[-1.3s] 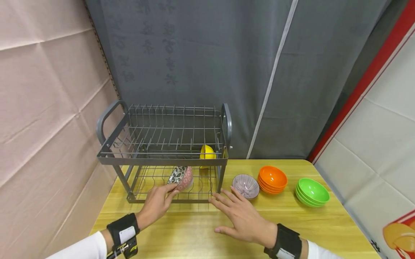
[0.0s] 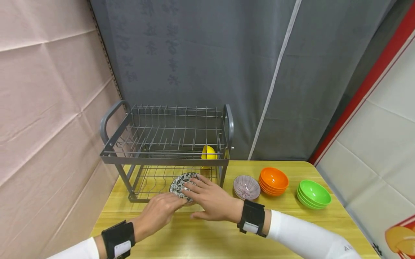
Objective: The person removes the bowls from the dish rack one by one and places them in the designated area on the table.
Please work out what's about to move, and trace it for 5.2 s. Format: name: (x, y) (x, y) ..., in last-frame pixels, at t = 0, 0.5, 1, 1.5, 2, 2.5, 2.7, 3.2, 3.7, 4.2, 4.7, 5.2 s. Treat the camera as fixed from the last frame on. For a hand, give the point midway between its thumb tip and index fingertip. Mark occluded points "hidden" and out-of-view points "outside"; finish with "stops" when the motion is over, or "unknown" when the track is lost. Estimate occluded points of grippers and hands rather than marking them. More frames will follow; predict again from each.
pink bowl with black-and-white floral interior: (185, 186) (188, 187) (188, 189) (192, 190) (198, 192) (210, 195) (216, 195) (230, 196) (246, 189) (252, 181) (249, 181) (248, 183)
left hand: (184, 206) (184, 208) (184, 211) (190, 212) (192, 212) (195, 213) (197, 214) (204, 217) (211, 215) (217, 218) stops
right hand: (187, 206) (194, 211) (195, 213) (199, 213) (204, 214) (215, 217) (220, 218) (233, 218) (247, 209) (252, 199) (250, 198) (249, 200)

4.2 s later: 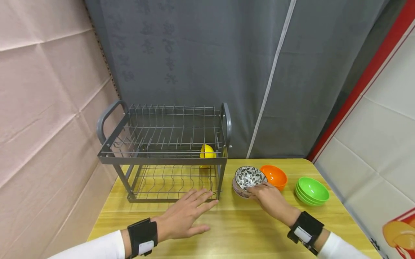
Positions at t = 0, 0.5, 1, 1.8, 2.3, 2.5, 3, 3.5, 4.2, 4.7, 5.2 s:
left hand: (216, 216) (215, 218) (215, 219) (214, 218) (213, 217) (210, 216) (201, 215) (192, 212) (190, 210) (198, 194) (201, 172)
right hand: (251, 197) (249, 196) (248, 198) (243, 193) (239, 192) (236, 194) (225, 202) (215, 211) (210, 218) stops

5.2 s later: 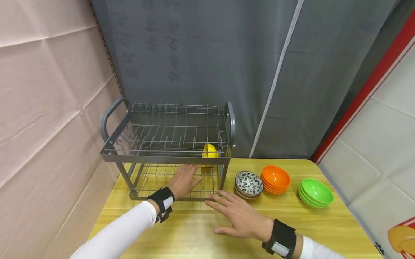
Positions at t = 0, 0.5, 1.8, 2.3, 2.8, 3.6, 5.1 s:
yellow bowl: (209, 154) (210, 153) (207, 148) (198, 149) (190, 152) (186, 161) (188, 183)
left hand: (203, 172) (210, 159) (203, 151) (196, 154) (185, 156) (185, 172) (187, 202)

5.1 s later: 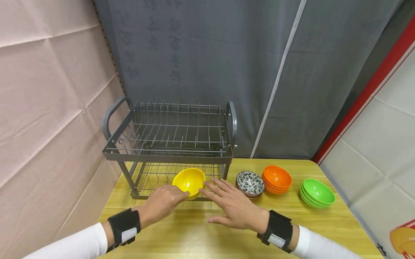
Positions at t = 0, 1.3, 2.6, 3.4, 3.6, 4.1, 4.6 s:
yellow bowl: (189, 183) (197, 192) (209, 191) (221, 191) (227, 191) (245, 192) (258, 196)
left hand: (188, 201) (194, 212) (195, 204) (200, 204) (203, 204) (214, 209) (219, 210)
right hand: (204, 206) (204, 215) (215, 215) (228, 214) (233, 215) (249, 215) (260, 218)

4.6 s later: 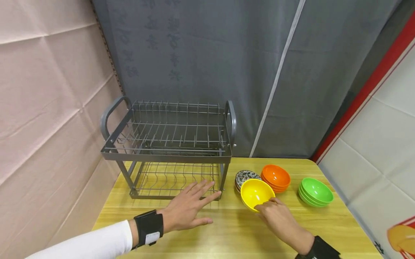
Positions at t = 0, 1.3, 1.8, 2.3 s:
yellow bowl: (257, 195) (277, 205) (274, 206) hidden
left hand: (218, 209) (225, 215) unknown
right hand: (259, 217) (277, 224) (273, 226) unknown

